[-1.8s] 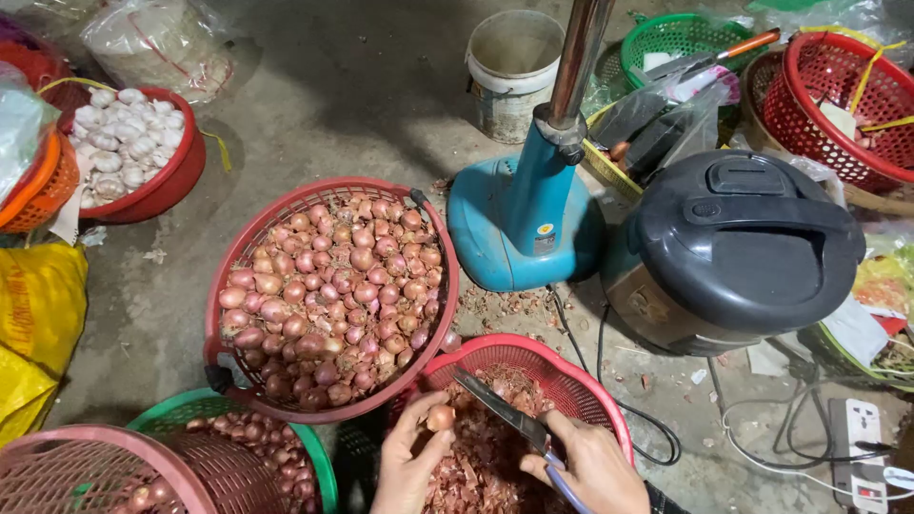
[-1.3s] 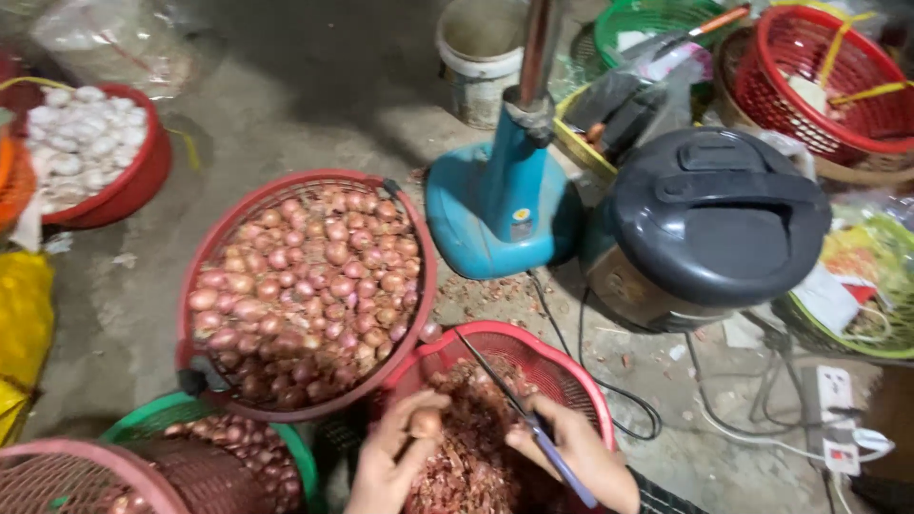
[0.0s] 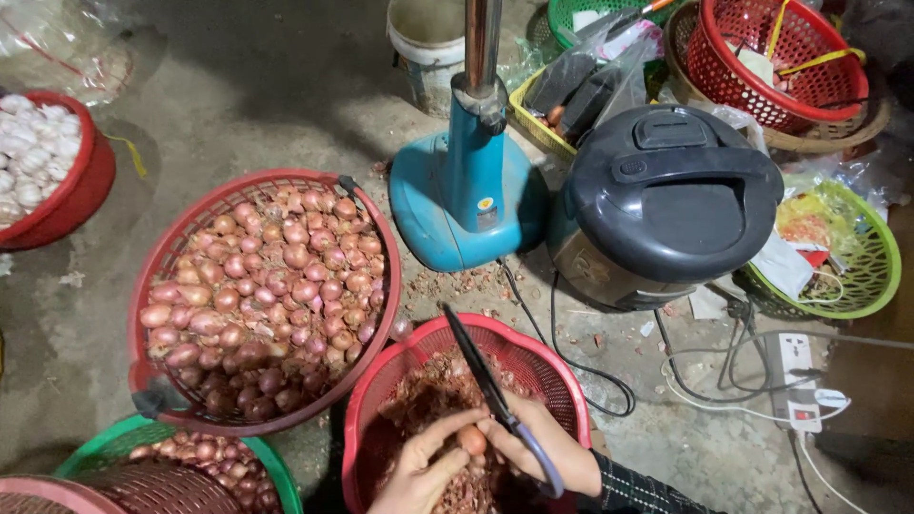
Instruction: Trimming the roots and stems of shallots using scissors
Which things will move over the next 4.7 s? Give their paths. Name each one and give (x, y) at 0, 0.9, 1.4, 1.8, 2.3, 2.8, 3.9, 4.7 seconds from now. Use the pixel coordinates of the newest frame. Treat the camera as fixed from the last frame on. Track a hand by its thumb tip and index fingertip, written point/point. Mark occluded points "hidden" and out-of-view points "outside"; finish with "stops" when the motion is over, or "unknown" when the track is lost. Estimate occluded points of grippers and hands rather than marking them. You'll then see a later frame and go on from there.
scissors with purple handles: (508, 418) (581, 378) (546, 413) (489, 424) (491, 428) (497, 420) (489, 418) (508, 416)
small orange-brown shallot: (471, 440) (456, 426) (449, 419) (420, 417) (418, 422) (406, 410) (421, 404) (417, 429)
left hand: (474, 451)/(484, 413) (497, 479)/(502, 478) (451, 426)/(449, 403) (431, 426)/(421, 406) (421, 436)/(415, 408) (409, 418)/(402, 396) (412, 419)/(416, 383) (418, 421)/(436, 400)
right hand: (481, 422)/(481, 426) (553, 385)/(564, 370) (530, 435)/(537, 401) (478, 466)/(494, 412) (475, 458)/(512, 436) (487, 455)/(505, 419) (475, 449)/(509, 430) (488, 433)/(514, 425)

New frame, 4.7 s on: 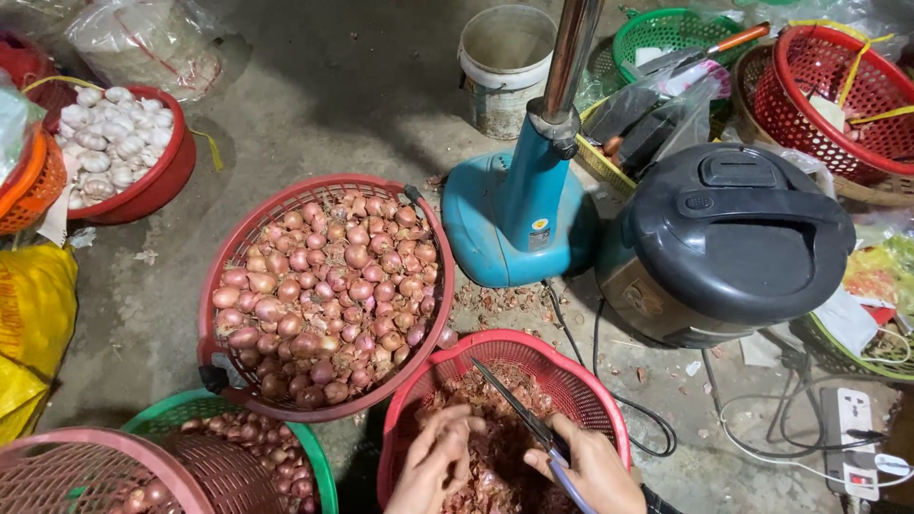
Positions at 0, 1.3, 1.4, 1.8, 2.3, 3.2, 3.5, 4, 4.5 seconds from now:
scissors with purple handles: (546, 440) (541, 427) (543, 432) (510, 438) (540, 434) (512, 433) (511, 437) (516, 437) (526, 438)
small orange-brown shallot: (456, 440) (438, 410) (419, 401) (448, 426) hidden hidden hidden hidden hidden
left hand: (458, 432)/(476, 414) (440, 419)/(446, 410) (418, 416)/(423, 408) (459, 435)/(450, 434) (365, 335)/(347, 321) (462, 427)/(445, 406) (462, 440)/(441, 412) (448, 431)/(435, 400) (453, 434)/(438, 398)
right hand: (525, 454)/(551, 450) (524, 446)/(531, 431) (524, 451)/(542, 440) (496, 471)/(527, 442) (521, 453)/(552, 447) (497, 471)/(521, 417) (498, 466)/(534, 445) (503, 478)/(531, 441) (511, 473)/(542, 449)

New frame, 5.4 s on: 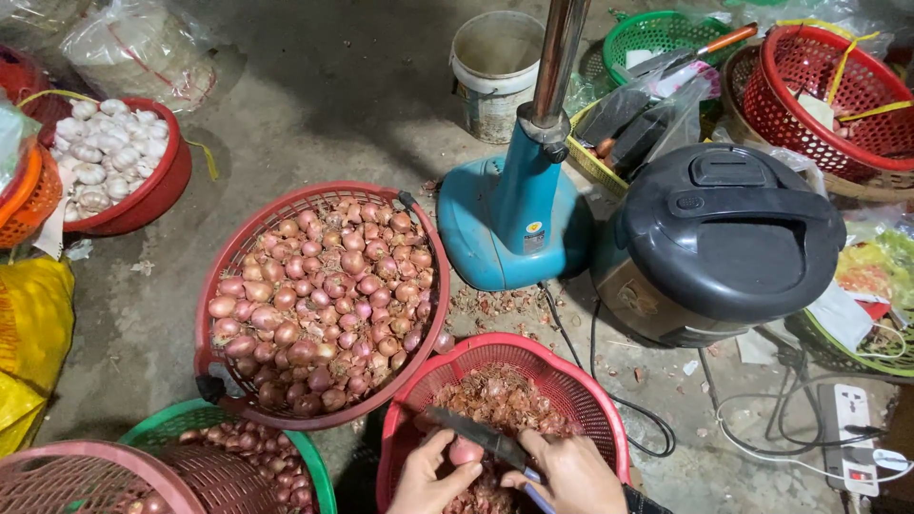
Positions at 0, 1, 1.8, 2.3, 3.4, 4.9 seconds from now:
scissors with purple handles: (511, 451) (547, 436) (517, 427) (540, 417) (510, 456) (535, 435)
pinkish-brown shallot: (466, 450) (393, 434) (494, 460) hidden hidden hidden
left hand: (476, 464)/(476, 451) (370, 421)/(411, 430) (507, 477)/(508, 448) (317, 348)/(306, 330) (429, 432)/(463, 441) (255, 379)/(277, 370)
right hand: (497, 483)/(530, 454) (527, 458)/(556, 450) (509, 492)/(501, 431) (520, 438)/(523, 429) (499, 493)/(529, 464) (520, 460)/(547, 445)

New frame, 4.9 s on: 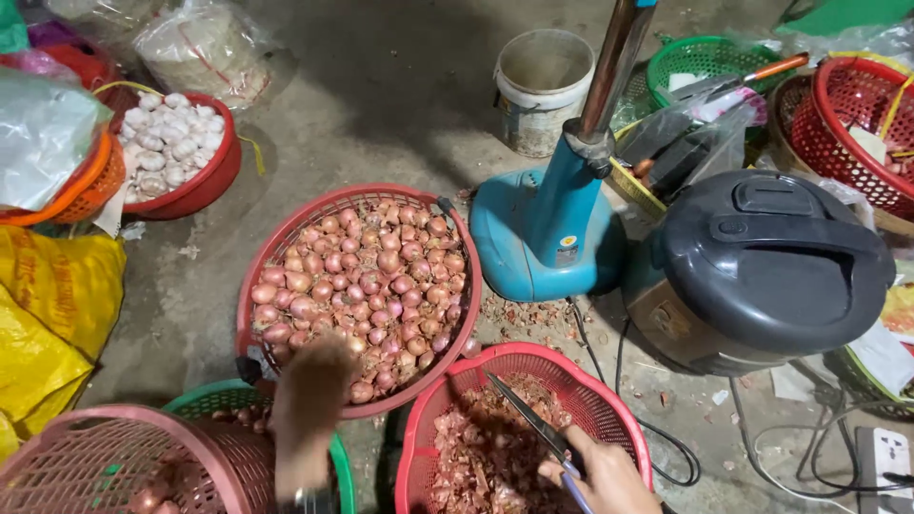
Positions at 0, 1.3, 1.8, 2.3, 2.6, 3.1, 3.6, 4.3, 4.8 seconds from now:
scissors with purple handles: (556, 444) (538, 468) (534, 451) (542, 450) (532, 447) (541, 447) (536, 449) stops
purple shallot: hidden (479, 457) (467, 423) (470, 424) (457, 425) (472, 422) (474, 433) (469, 419) (465, 425)
left hand: (291, 361)/(312, 355) (483, 471)/(478, 412) (463, 440)/(462, 411) (465, 441)/(462, 412) (470, 441)/(465, 421) (470, 436)/(466, 409) (482, 444)/(470, 430) (478, 437)/(456, 408) (475, 445)/(445, 403)
right hand: (539, 467)/(567, 455) (528, 503)/(550, 473) (524, 488)/(549, 448) (524, 475)/(563, 464) (519, 483)/(550, 454) (525, 487)/(556, 446) (521, 476)/(558, 458) (519, 487)/(553, 456) (522, 484)/(556, 466)

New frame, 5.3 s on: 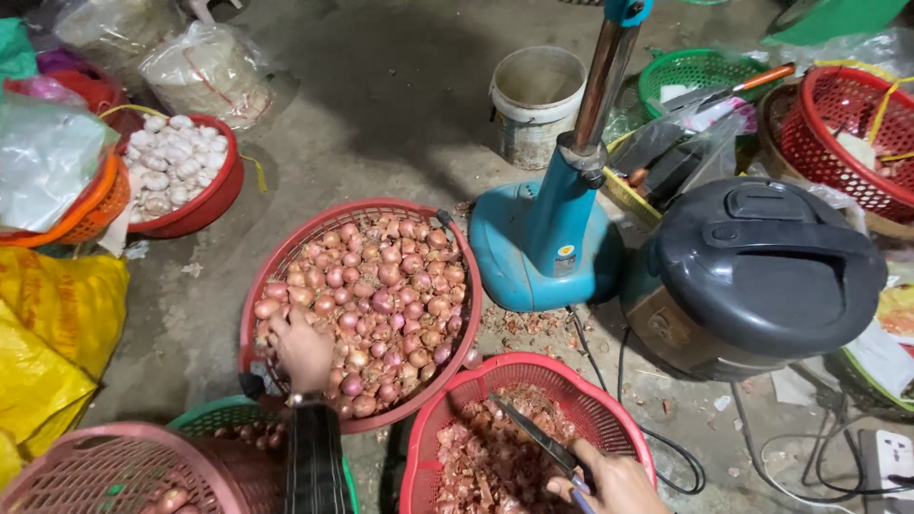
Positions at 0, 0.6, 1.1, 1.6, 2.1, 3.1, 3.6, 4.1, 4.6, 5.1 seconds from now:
scissors with purple handles: (563, 457) (566, 459) (554, 467) (534, 462) (532, 457) (531, 458) (536, 460) (537, 462) (533, 458) (553, 450)
handful of pink-purple shallots: hidden (377, 389) (424, 438) (451, 419) (480, 442) (467, 427) (470, 438) (469, 431) (478, 445) (499, 453)
left hand: (314, 327)/(298, 307) (352, 356)/(382, 370) (404, 407)/(435, 403) (444, 430)/(446, 398) (472, 457)/(476, 424) (470, 455)/(459, 415) (480, 456)/(457, 423) (457, 441)/(470, 424) (461, 449)/(477, 435) (491, 456)/(502, 434)
right hand: (551, 483)/(578, 468) (549, 484)/(572, 472) (535, 489)/(566, 480) (527, 497)/(544, 456) (520, 492)/(546, 457) (519, 494)/(545, 454) (518, 486)/(550, 469) (528, 499)/(557, 465) (521, 496)/(547, 454) (520, 485)/(553, 460)

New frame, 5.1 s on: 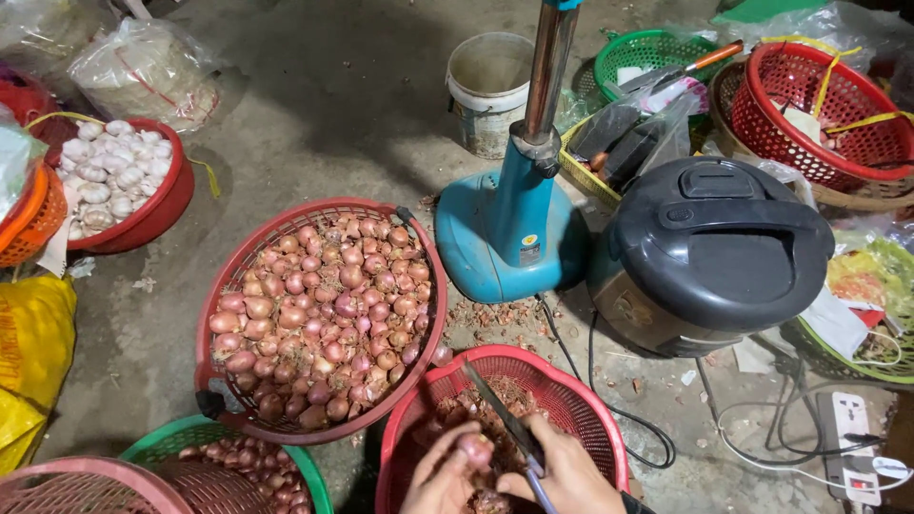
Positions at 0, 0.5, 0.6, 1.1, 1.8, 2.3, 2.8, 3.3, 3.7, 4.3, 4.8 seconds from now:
scissors with purple handles: (526, 443) (519, 444) (531, 440) (521, 455) (527, 458) (512, 449) (549, 436) (543, 443) (514, 451) (504, 454) (525, 447)
handful of pink-purple shallots: (474, 450) (475, 456) (473, 454) (456, 441) (435, 427) (455, 445) hidden hidden hidden hidden hidden
reddish shallot: hidden hidden hidden hidden hidden hidden hidden hidden (416, 418) (451, 458) (449, 448)
left hand: (465, 453)/(476, 430) (461, 452)/(479, 444) (458, 453)/(469, 439) (449, 449)/(454, 422) (427, 440)/(437, 416) (444, 442)/(458, 428) (335, 352)/(340, 352) (349, 352)/(366, 356) (408, 422)/(415, 383) (439, 442)/(454, 437) (443, 439)/(456, 445)
right hand: (494, 481)/(527, 452) (517, 468)/(515, 451) (516, 461)/(521, 447) (518, 492)/(538, 457) (523, 495)/(535, 453) (499, 480)/(535, 462) (532, 457)/(553, 443) (525, 465)/(549, 453) (507, 487)/(522, 450) (494, 489)/(525, 459) (507, 471)/(534, 460)

